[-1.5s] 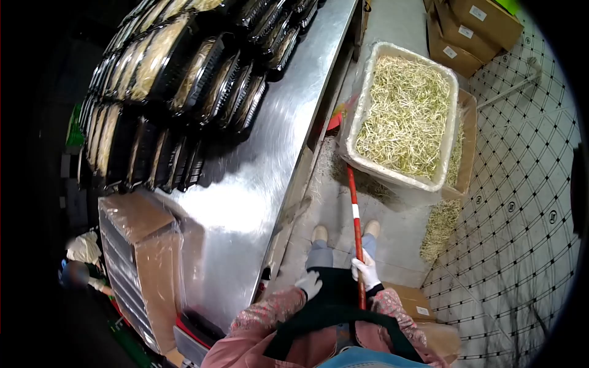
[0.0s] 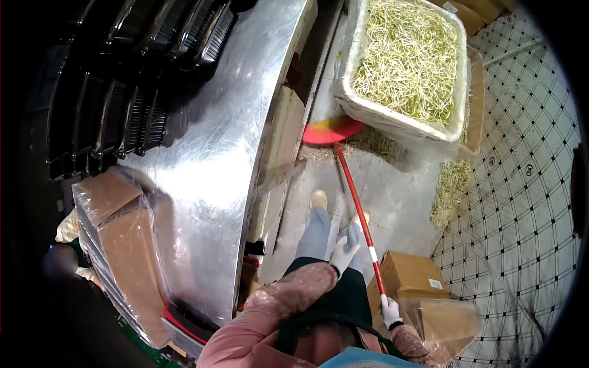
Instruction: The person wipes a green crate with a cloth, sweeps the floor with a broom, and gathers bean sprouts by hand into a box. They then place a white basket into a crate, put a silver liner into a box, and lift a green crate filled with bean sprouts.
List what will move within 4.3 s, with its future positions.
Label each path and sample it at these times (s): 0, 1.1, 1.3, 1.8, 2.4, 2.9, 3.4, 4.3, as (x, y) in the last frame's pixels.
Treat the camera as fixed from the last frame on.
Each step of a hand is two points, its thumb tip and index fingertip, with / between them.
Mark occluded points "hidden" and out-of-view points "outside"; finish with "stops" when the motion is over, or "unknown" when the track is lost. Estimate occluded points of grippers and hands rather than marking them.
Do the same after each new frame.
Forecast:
red broom: (357, 202) (357, 204) (398, 222) (401, 220) (475, 250) (363, 267) (403, 292) (417, 305)
left hand: (356, 244)/(345, 236) (368, 225)/(361, 223) (408, 242)/(408, 248) (404, 227)/(402, 233) (482, 259)/(478, 261) (349, 246)/(350, 251) (420, 270)/(416, 273) (428, 288)/(425, 292)
right hand: (382, 294)/(380, 304) (383, 281)/(380, 289) (418, 305)/(413, 315) (461, 308)/(449, 294) unknown

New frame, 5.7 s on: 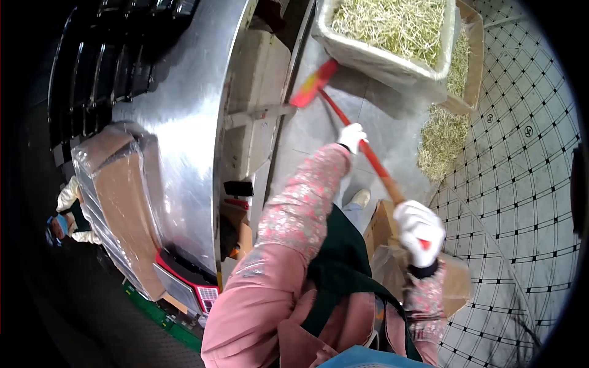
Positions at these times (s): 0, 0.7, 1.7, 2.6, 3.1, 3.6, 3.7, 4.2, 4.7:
red broom: (357, 138) (395, 144) (480, 270) (484, 287) (332, 335) (267, 323) (261, 319) (287, 335) (302, 334)
left hand: (362, 130)/(360, 131) (394, 148)/(388, 152) (462, 237)/(458, 240) (525, 332)/(519, 320) outside (271, 332)/(273, 333) (266, 329)/(268, 330) (291, 360)/(294, 362) (302, 340)/(302, 340)
right hand: (397, 238)/(410, 241) (487, 227)/(483, 236) (471, 338)/(482, 330) (503, 247)/(496, 243) (355, 307)/(346, 303) (273, 309)/(272, 309) (267, 306)/(266, 306) (304, 327)/(299, 322) (309, 321)/(308, 322)

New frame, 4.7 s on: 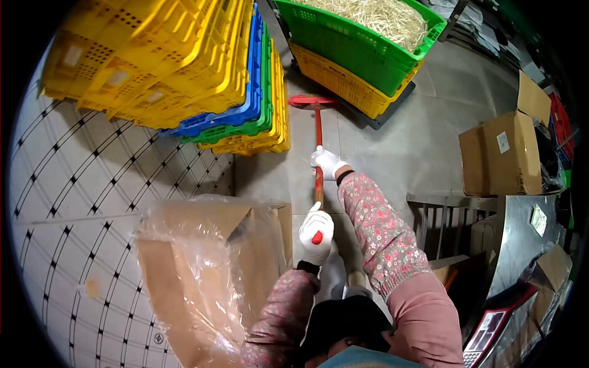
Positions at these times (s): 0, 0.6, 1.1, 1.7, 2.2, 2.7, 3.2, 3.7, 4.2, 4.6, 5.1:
red broom: (319, 161) (327, 246) (351, 299) (326, 321) (311, 363) (298, 266) (350, 345) (358, 336) outside outside outside
left hand: (329, 227)/(327, 233) outside outside outside outside (304, 336)/(308, 340) outside outside outside outside outside
right hand: (313, 175)/(315, 172) (315, 263)/(319, 259) (331, 310)/(335, 307) (322, 324)/(318, 322) (304, 358)/(311, 357) (296, 266)/(297, 261) (339, 342)/(341, 339) (354, 332)/(357, 330) outside outside outside

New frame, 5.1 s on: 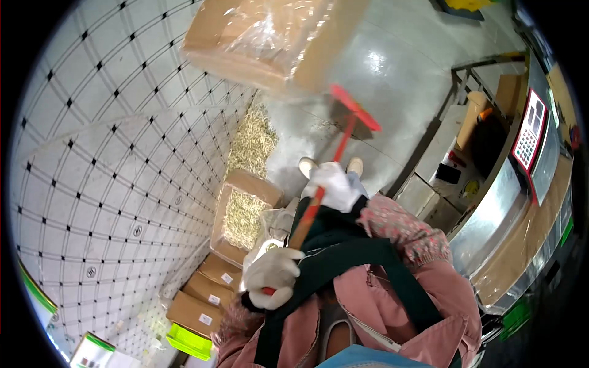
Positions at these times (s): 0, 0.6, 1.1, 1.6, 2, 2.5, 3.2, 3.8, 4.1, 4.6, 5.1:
red broom: (324, 184) (232, 192) (192, 124) (201, 118) (248, 153) stops
white lined basket of bean sprouts: (273, 241) (273, 241) (273, 241) (273, 241) (273, 241) (289, 269) (290, 280) (288, 263) (290, 266) (304, 272) (364, 186)
left hand: (291, 282)/(289, 282) (186, 279)/(184, 278) (230, 239)/(231, 233) (323, 246)/(326, 242) (320, 259)/(324, 246) (321, 263)/(316, 257) (303, 274)/(304, 268) (311, 257)/(312, 253) (312, 254)/(311, 247) (335, 232)/(337, 229) (398, 145)/(400, 143)
right hand: (311, 191)/(317, 188) (222, 189)/(226, 190) (171, 111)/(178, 109) (176, 94)/(183, 79) (214, 208)/(205, 200) (247, 298)/(244, 295) (253, 305)/(251, 304) (269, 295)/(268, 292) (274, 297)/(271, 295) (277, 319)/(275, 317) (338, 230)/(336, 226)

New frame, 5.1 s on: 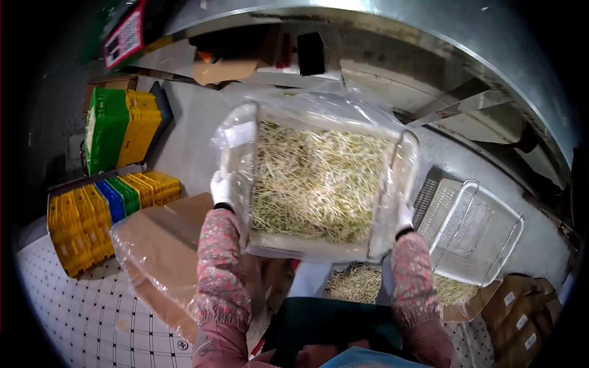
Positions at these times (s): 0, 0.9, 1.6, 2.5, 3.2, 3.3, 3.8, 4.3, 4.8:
white lined basket of bean sprouts: (318, 182) (299, 162) (341, 173) stops
empty white basket with wire handles: (471, 232) (471, 232) (503, 265) (508, 286) (517, 242) (508, 239) (511, 254) stops
left hand: (234, 174)/(231, 172) (258, 168)/(253, 155) (332, 281)/(333, 278) (422, 300)/(418, 298) (525, 181)/(523, 167) (525, 168)/(513, 158) (489, 118)/(473, 113) (496, 83)/(481, 80) (501, 108)/(488, 104)
right hand: (401, 194)/(399, 195) (335, 177)/(345, 181) (461, 264)/(451, 259) (510, 308)/(503, 307) (487, 243)/(482, 245) (475, 231)/(471, 234) (532, 149)/(522, 157) (499, 241)/(490, 234) (537, 260)/(537, 252)

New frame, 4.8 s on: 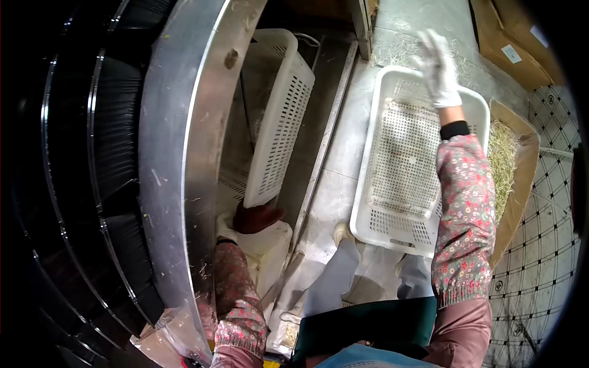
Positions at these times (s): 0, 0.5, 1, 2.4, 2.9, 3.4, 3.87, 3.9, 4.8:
empty white basket with wire handles: (414, 164) (414, 164) hidden (401, 209) (331, 171) (290, 149) stops
white basket with clear liner and red cloth: (271, 120) (295, 135) (391, 181) (409, 186) (326, 151) (276, 136) (263, 138) stops
left hand: (228, 209)/(235, 210) (275, 244)/(277, 245) (375, 327)/(375, 315) (339, 276)/(343, 272) (249, 259)/(259, 252) (246, 254)/(238, 248) (357, 326)/(356, 313) (361, 327)/(360, 315) (380, 308)/(385, 296)
right hand: (435, 47)/(421, 38) (295, 163)/(318, 130) (461, 257)/(466, 232) (480, 234)/(479, 222) (340, 179)/(354, 152) (338, 240)/(351, 221) (434, 326)/(437, 324) (437, 327)/(439, 326) (441, 290)/(435, 289)

